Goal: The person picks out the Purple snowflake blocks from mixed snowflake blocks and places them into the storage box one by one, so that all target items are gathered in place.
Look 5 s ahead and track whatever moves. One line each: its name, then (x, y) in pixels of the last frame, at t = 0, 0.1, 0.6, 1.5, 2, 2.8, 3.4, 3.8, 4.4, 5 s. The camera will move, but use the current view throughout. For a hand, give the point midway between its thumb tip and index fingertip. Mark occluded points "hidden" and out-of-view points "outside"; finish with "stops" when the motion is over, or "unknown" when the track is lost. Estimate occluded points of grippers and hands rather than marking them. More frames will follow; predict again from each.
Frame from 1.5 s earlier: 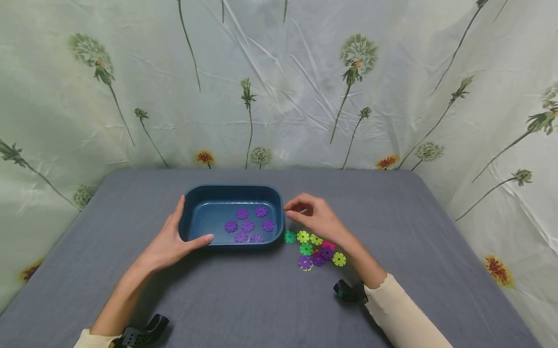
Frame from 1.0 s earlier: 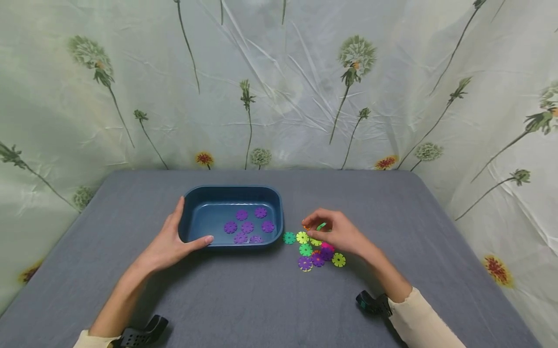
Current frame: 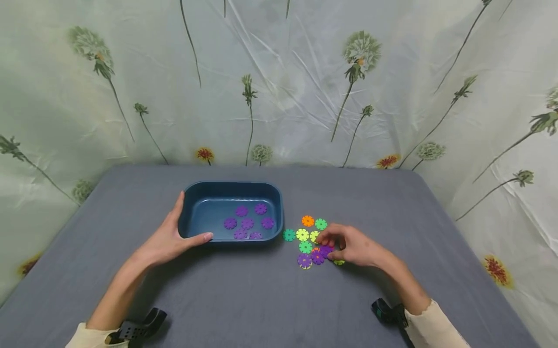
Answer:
purple snowflake block: (326, 251) (326, 251) (325, 249) (314, 231) (297, 216) (269, 208) (253, 207) (246, 206) (236, 205) (228, 210)
right hand: (321, 254) (320, 254) (321, 251) (312, 232) (294, 215) (268, 207) (250, 206) (243, 205) (232, 204) (225, 209)

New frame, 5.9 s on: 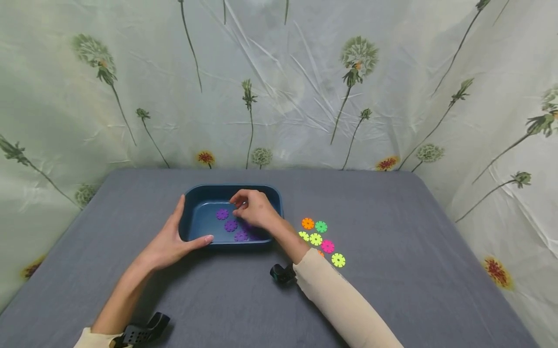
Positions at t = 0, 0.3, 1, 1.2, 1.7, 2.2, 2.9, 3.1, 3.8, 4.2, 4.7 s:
right hand: (228, 209) (232, 209) (246, 209) (253, 209) (268, 216) (281, 223) (294, 240) (297, 245) (303, 258) (302, 259) (308, 260)

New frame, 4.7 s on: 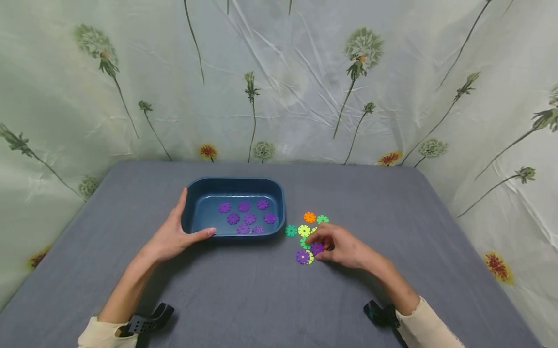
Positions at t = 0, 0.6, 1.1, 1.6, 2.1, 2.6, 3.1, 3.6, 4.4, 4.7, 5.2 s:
purple snowflake block: (317, 248) (317, 236) (304, 223) (288, 212) (272, 205) (259, 204) (242, 206) (227, 211) (218, 228) stops
right hand: (309, 254) (313, 235) (304, 223) (287, 211) (268, 202) (256, 202) (240, 205) (225, 211) (222, 214) (231, 212) (248, 210)

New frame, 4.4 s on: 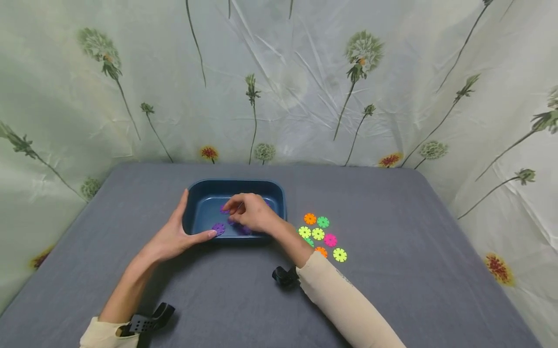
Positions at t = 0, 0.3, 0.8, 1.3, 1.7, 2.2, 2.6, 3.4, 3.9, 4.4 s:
right hand: (223, 216) (232, 214) (248, 211) (266, 213) (283, 216) (299, 227) (302, 244) (297, 258) (298, 263) (297, 255)

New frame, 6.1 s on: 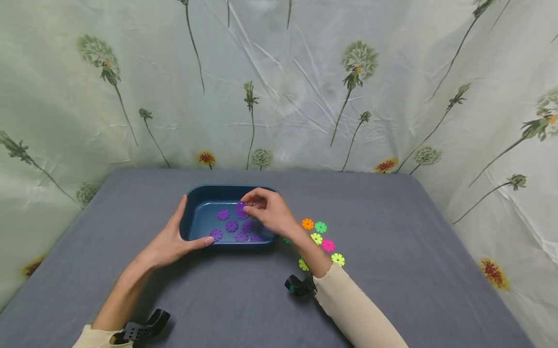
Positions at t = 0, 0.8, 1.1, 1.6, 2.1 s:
purple snowflake block: (242, 210) (224, 215) (221, 215) (217, 218) (214, 220)
right hand: (240, 207) (221, 213) (219, 212) (213, 216) (220, 210)

